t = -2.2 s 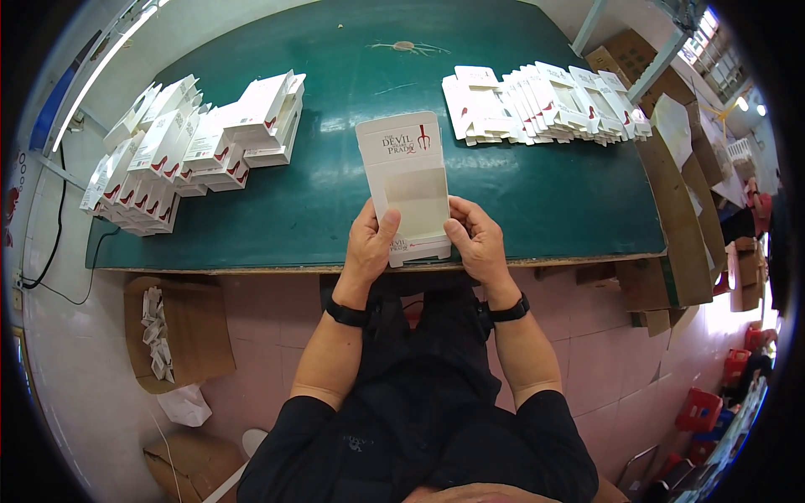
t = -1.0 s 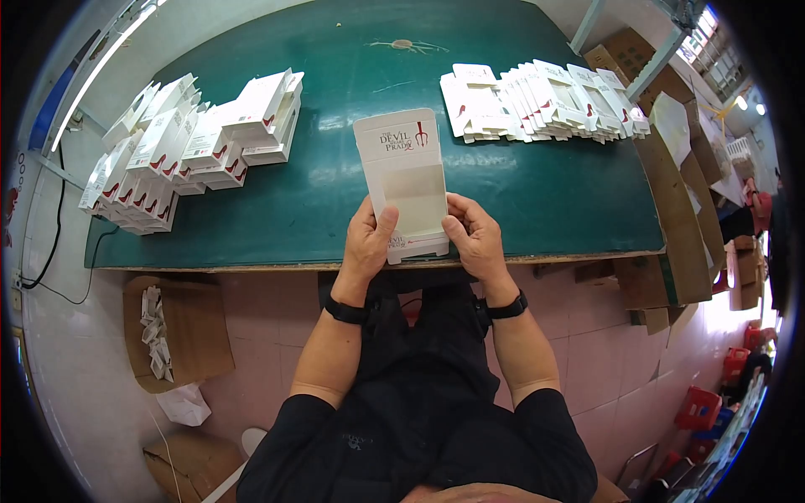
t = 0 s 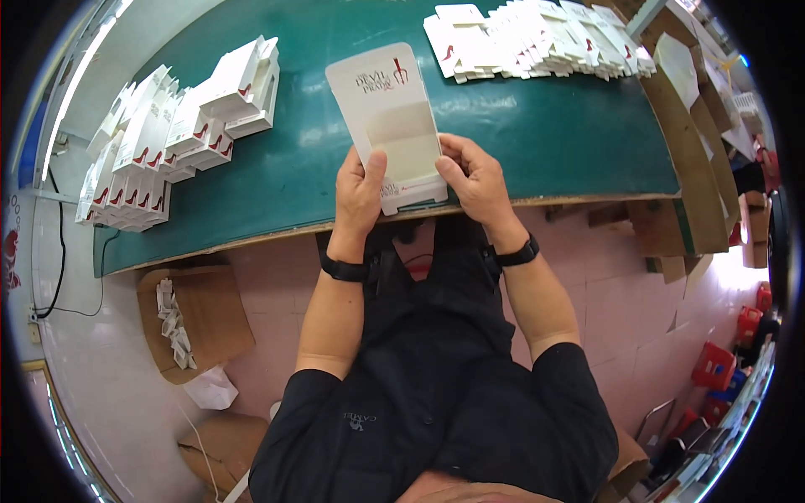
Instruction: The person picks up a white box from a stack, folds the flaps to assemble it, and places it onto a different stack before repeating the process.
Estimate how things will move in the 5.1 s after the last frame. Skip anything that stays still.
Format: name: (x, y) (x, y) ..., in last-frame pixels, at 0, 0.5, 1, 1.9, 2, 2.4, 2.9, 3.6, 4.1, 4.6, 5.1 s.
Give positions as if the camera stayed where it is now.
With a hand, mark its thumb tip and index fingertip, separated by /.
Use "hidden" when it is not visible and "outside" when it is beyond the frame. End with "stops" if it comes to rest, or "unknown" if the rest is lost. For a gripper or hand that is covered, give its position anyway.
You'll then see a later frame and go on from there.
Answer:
white printed cardboard box: (391, 128) (389, 132) (392, 133) (411, 134) (409, 138) (421, 133) (416, 157) (414, 157) (417, 162) (412, 166) (408, 172)
right hand: (436, 160)/(436, 141) (436, 163)/(436, 142) (436, 166)/(438, 142) (446, 161)/(450, 127) (439, 168)/(446, 126) (440, 166)/(448, 125) (445, 163)/(445, 129) (449, 144)/(464, 109) (455, 158)/(472, 107) (449, 168)/(464, 117) (442, 180)/(444, 138)

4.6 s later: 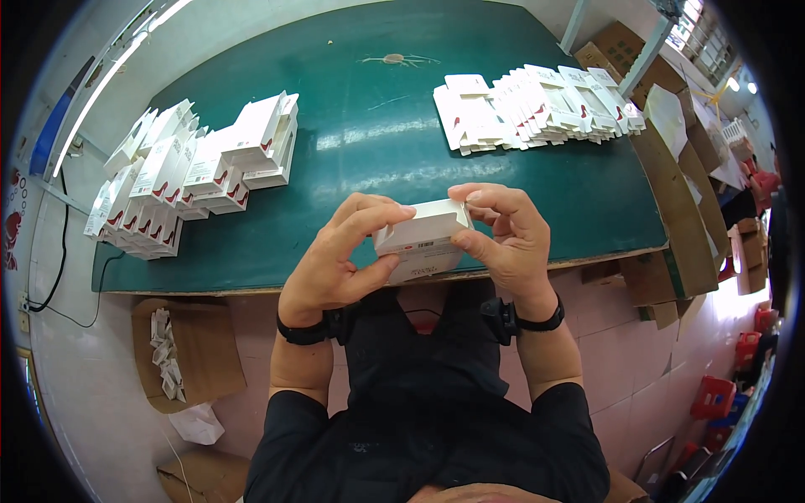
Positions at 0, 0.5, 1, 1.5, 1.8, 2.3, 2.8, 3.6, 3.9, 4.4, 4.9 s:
white printed cardboard box: (423, 239) (419, 245) (419, 244) (430, 249) (433, 253) (437, 268) (427, 259) (379, 215) (226, 148) (195, 151) (197, 158)
left hand: (392, 259)/(406, 212) (386, 267)/(411, 235) (403, 266)/(415, 244) (419, 259)/(413, 206) (425, 257)/(421, 204) (426, 266)/(427, 237) (416, 275)/(412, 239) (331, 227)/(321, 202) (199, 194)/(196, 182) (180, 179)/(184, 187) (189, 174)/(196, 187)
right hand: (455, 242)/(470, 197) (448, 253)/(452, 215) (455, 255)/(451, 233) (455, 249)/(464, 207) (455, 246)/(461, 217) (454, 247)/(461, 233) (445, 254)/(457, 233) (482, 228)/(476, 201) (468, 231)/(469, 220) stops

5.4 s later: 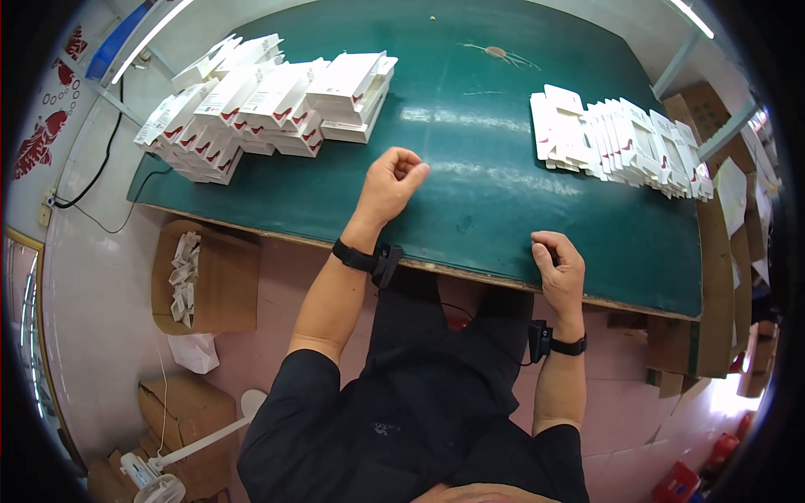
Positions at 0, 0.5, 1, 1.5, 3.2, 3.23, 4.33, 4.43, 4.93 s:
white printed cardboard box: (566, 127) (566, 127) (566, 127) (571, 126) (497, 48) (498, 47) (510, 59) (508, 58) (509, 65)
left hand: (423, 166)/(415, 163) (454, 215)/(447, 202) (458, 222)/(450, 206) (458, 222)/(451, 208) (477, 39)/(478, 35) (481, 41)/(480, 34) (487, 52)/(466, 15) (488, 58)/(466, 14) (488, 87)/(474, 44)
right hand: (537, 244)/(537, 238) (534, 245)/(535, 236) (562, 169)/(580, 148) (562, 159)/(574, 145) (512, 58)/(538, 34) (511, 58)/(536, 33) (519, 62)/(542, 31) (518, 64)/(545, 29) (523, 66)/(542, 37)

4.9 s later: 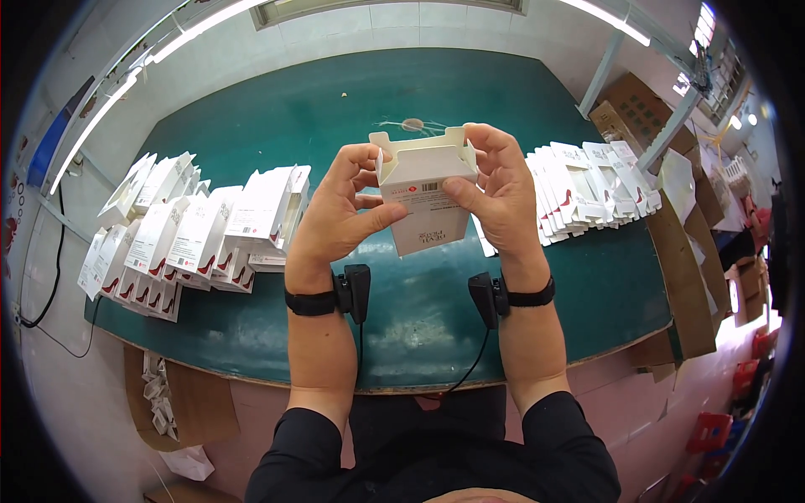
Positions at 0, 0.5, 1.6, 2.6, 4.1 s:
white printed cardboard box: (426, 194) (432, 193) (427, 211) (425, 220) (421, 210)
left hand: (407, 213)/(384, 158) (409, 210)/(383, 159) (404, 216)/(400, 160) (405, 225)/(409, 167) (395, 190)/(391, 167)
right hand: (442, 185)/(461, 133) (454, 181)/(477, 140) (446, 182)/(464, 145) (441, 185)/(441, 164) (439, 183)/(442, 138)

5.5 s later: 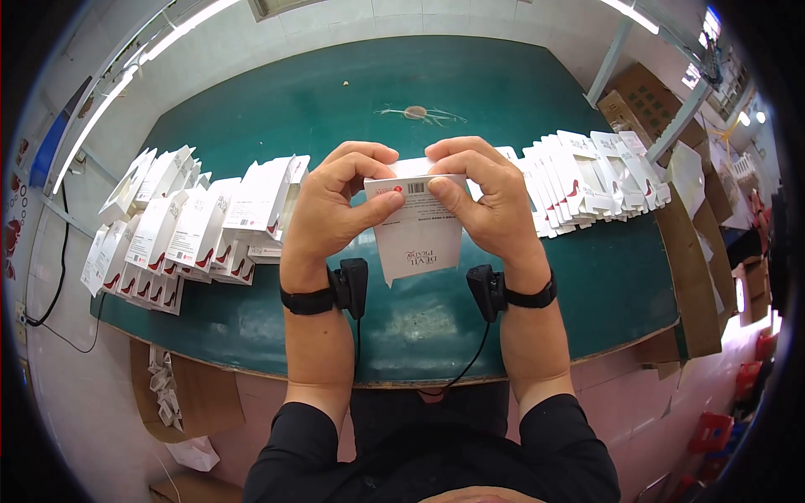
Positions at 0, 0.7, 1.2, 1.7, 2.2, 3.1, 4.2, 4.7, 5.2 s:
white printed cardboard box: (416, 216) (413, 196) (376, 157) (379, 157) (382, 159) (377, 164) (367, 171) stops
left hand: (398, 198)/(391, 176) (400, 189)/(387, 155) (333, 147)/(314, 127) (326, 145)/(313, 125) (335, 149)/(321, 124) (337, 149)/(325, 127) (328, 145)/(319, 128) stops
right hand: (431, 183)/(434, 174) (426, 177)/(438, 131) (419, 179)/(434, 132) (429, 171)/(437, 140) (434, 167)/(440, 140) (425, 170)/(432, 145) (406, 183)/(414, 153) stops

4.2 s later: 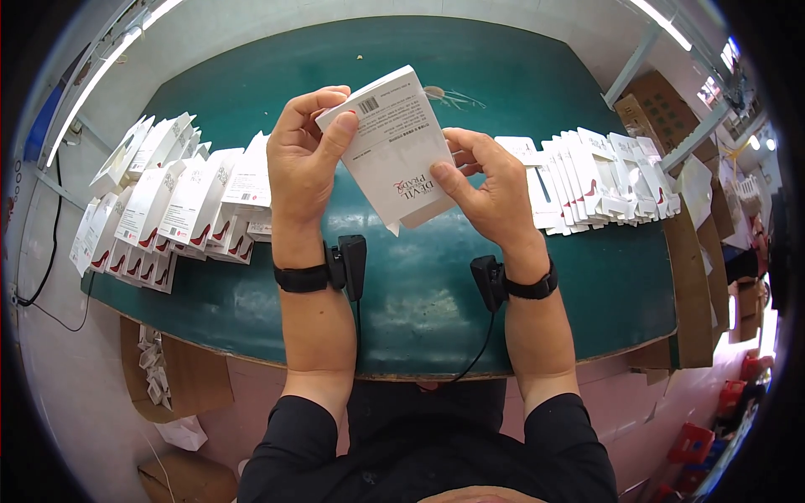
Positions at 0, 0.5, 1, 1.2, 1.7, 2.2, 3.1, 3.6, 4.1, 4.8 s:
white printed cardboard box: (391, 148) (389, 151) (389, 150) (389, 149) (378, 143) (370, 141) (355, 137) (354, 137) (353, 136) (347, 126)
left hand: (351, 116)/(342, 97) (348, 116)/(339, 98) (349, 116)/(339, 97) (347, 115)/(337, 97) (330, 107)/(322, 92) unknown

